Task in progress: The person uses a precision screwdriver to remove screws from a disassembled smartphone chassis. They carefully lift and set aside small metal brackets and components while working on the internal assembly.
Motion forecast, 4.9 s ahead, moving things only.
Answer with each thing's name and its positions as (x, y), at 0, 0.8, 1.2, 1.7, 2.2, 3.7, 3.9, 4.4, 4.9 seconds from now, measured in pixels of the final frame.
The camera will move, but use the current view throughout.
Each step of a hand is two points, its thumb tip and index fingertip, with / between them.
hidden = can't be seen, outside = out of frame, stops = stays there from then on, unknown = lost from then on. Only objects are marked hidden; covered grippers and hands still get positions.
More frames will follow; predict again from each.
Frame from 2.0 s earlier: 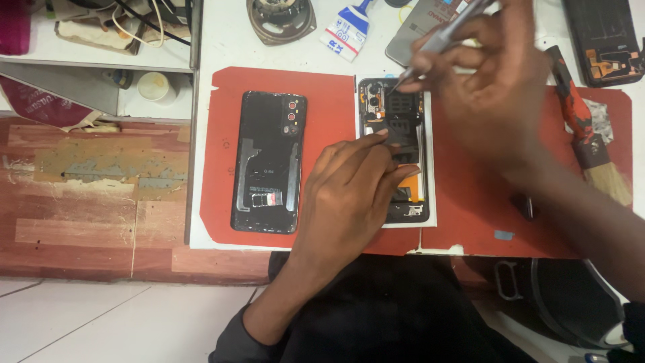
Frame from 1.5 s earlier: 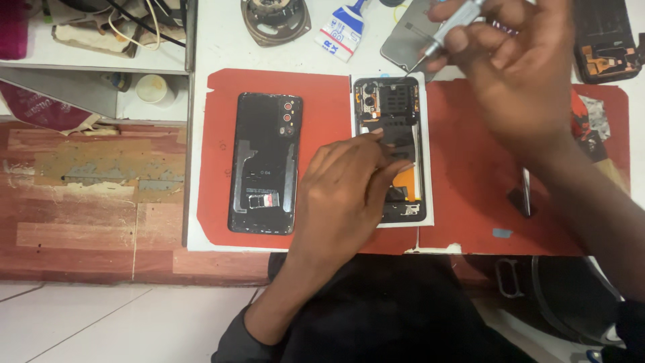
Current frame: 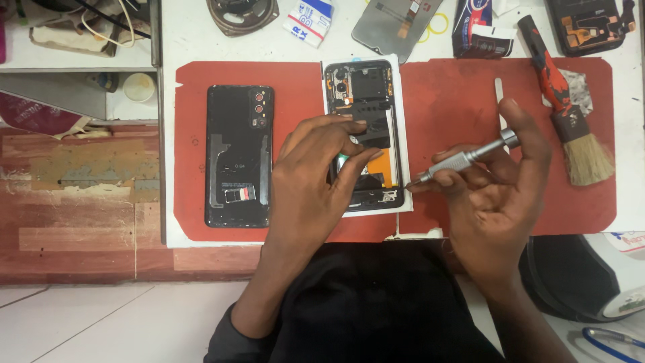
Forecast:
silver precision screwdriver: (462, 161) (434, 185) (421, 195) (412, 196) (415, 196) (435, 187) (432, 188) (475, 171) (448, 158)
left hand: (376, 152)/(356, 152) (372, 155)/(358, 151) (370, 155)/(356, 149) (374, 161)/(359, 152) (359, 161)/(367, 156) (365, 164)/(355, 163) (372, 171)/(362, 165) (353, 171)/(357, 165) (347, 169)/(350, 169)
right hand: (441, 167)/(509, 112) (452, 187)/(444, 158) (433, 199)/(425, 180) (414, 197)/(427, 181) (420, 201)/(423, 179) (443, 189)/(458, 159) (433, 188)/(455, 159) (460, 174)/(564, 141) (432, 168)/(535, 119)

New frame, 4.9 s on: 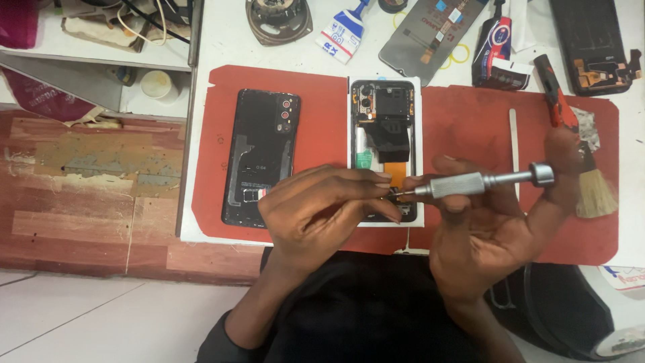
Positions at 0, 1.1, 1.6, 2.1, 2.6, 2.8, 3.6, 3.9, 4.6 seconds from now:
silver precision screwdriver: (467, 184) (453, 179) (438, 178) (438, 180) (439, 179) (438, 180) (410, 211) (415, 199) (422, 197)
left hand: (367, 185)/(371, 186) (360, 167)/(362, 165) (363, 170)/(363, 166) (365, 171)/(364, 169) (366, 171)/(363, 169) (367, 170)/(364, 168) (369, 173)/(364, 169) (365, 169)/(362, 166) (365, 167)/(361, 161)
right hand: (451, 192)/(554, 155) (437, 194)/(494, 131) (419, 194)/(477, 130) (418, 196)/(480, 130) (419, 194)/(481, 131) (418, 196)/(483, 132) (403, 219)/(429, 188) (420, 206)/(427, 177) (429, 200)/(439, 171)

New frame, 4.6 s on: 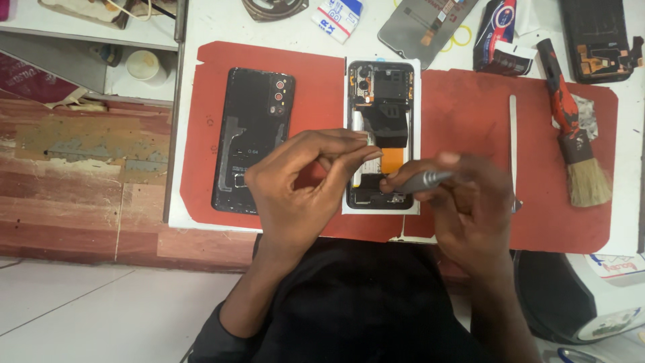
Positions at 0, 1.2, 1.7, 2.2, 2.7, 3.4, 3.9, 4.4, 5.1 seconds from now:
silver precision screwdriver: (423, 180) (407, 196) (398, 191) (406, 187) (434, 175) (428, 180) (424, 182) (415, 201) (440, 181)
left hand: (365, 148)/(361, 142) (353, 146)/(358, 137) (308, 152)/(326, 147) (355, 186)/(355, 181) (357, 182)/(365, 187) (356, 182)/(358, 183) (355, 181)/(361, 184) (357, 182)/(359, 178) (323, 161)/(339, 155)
right hand: (429, 185)/(442, 153) (414, 204)/(417, 180) (424, 181)/(404, 164) (416, 184)/(414, 159) (432, 185)/(507, 138) (425, 188)/(502, 144) (420, 191)/(497, 153) (415, 205)/(480, 182) (441, 185)/(500, 143)

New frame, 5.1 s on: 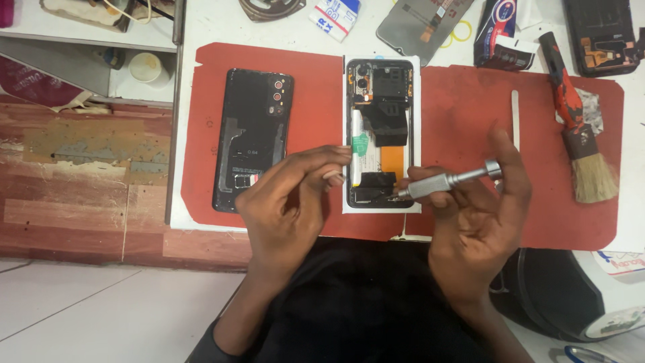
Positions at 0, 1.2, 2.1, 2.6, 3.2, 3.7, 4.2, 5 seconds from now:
silver precision screwdriver: (439, 183) (432, 186) (384, 200) hidden hidden (384, 203) (385, 202) (401, 197)
left hand: (321, 163)/(337, 157) (340, 167)/(343, 157) (344, 166)/(344, 158) (339, 166)/(338, 162) (110, 219)/(184, 208) (138, 139)/(165, 138) (177, 139)/(197, 136) (230, 157)/(231, 143)
right hand: (440, 186)/(501, 142) (436, 187)/(486, 146) (401, 205)/(370, 195) (414, 202)/(389, 194) (415, 199)/(398, 193) (408, 204)/(385, 191) (404, 196)/(389, 193) (402, 198)/(409, 160)

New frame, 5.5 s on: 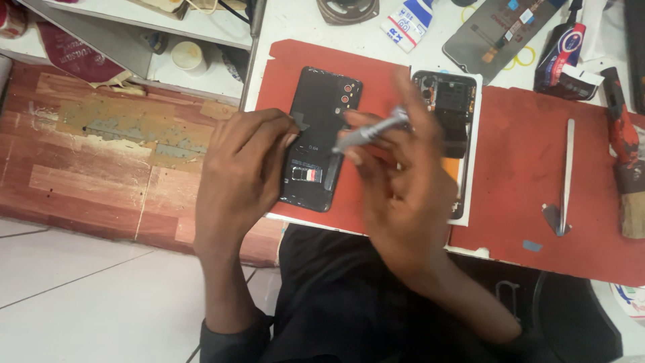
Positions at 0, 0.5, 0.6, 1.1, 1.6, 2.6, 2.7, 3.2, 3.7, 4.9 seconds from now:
silver precision screwdriver: (369, 132) (340, 129) (337, 133) (406, 134) (419, 142) (445, 149) (447, 151) (450, 154) (481, 178) (440, 198)
left hand: (289, 136)/(289, 127) (289, 135)/(289, 127) (286, 136)/(288, 126) (316, 158)/(308, 141) (364, 166)/(355, 150) (372, 174)/(365, 165) (371, 173)/(366, 165) (371, 175)/(367, 166) (369, 181)/(370, 170) (389, 212)/(398, 195)
right hand: (355, 148)/(404, 87) (332, 141)/(360, 94) (330, 145)/(356, 94) (394, 143)/(448, 96) (411, 153)/(474, 93) (435, 157)/(518, 97) (436, 159)/(522, 100) (438, 162)/(527, 100) (477, 182)/(552, 132) (439, 200)/(467, 169)

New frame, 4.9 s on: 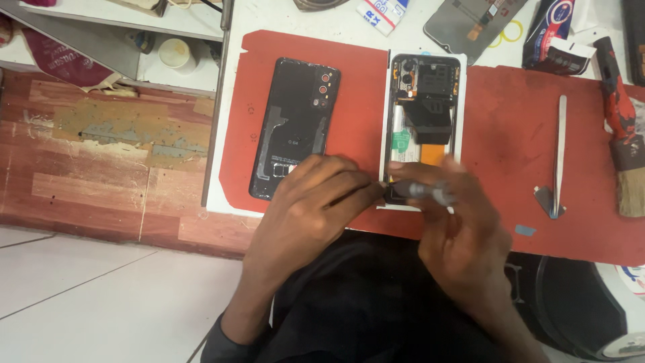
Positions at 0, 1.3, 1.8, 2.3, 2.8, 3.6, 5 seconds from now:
silver precision screwdriver: (416, 190) (369, 133) (277, 127) (441, 121) (410, 131) (450, 152) (440, 161)
left hand: (368, 206)/(377, 188) (368, 159)/(378, 154) (295, 151)/(296, 145) (344, 147)/(357, 142) (328, 158)/(331, 149) (357, 197)/(361, 185) (377, 191)/(376, 179)
right hand: (418, 191)/(439, 158) (412, 175)/(416, 124) (358, 168)/(358, 117) (436, 122)/(453, 85) (407, 129)/(432, 78) (448, 154)/(513, 94) (427, 166)/(497, 112)

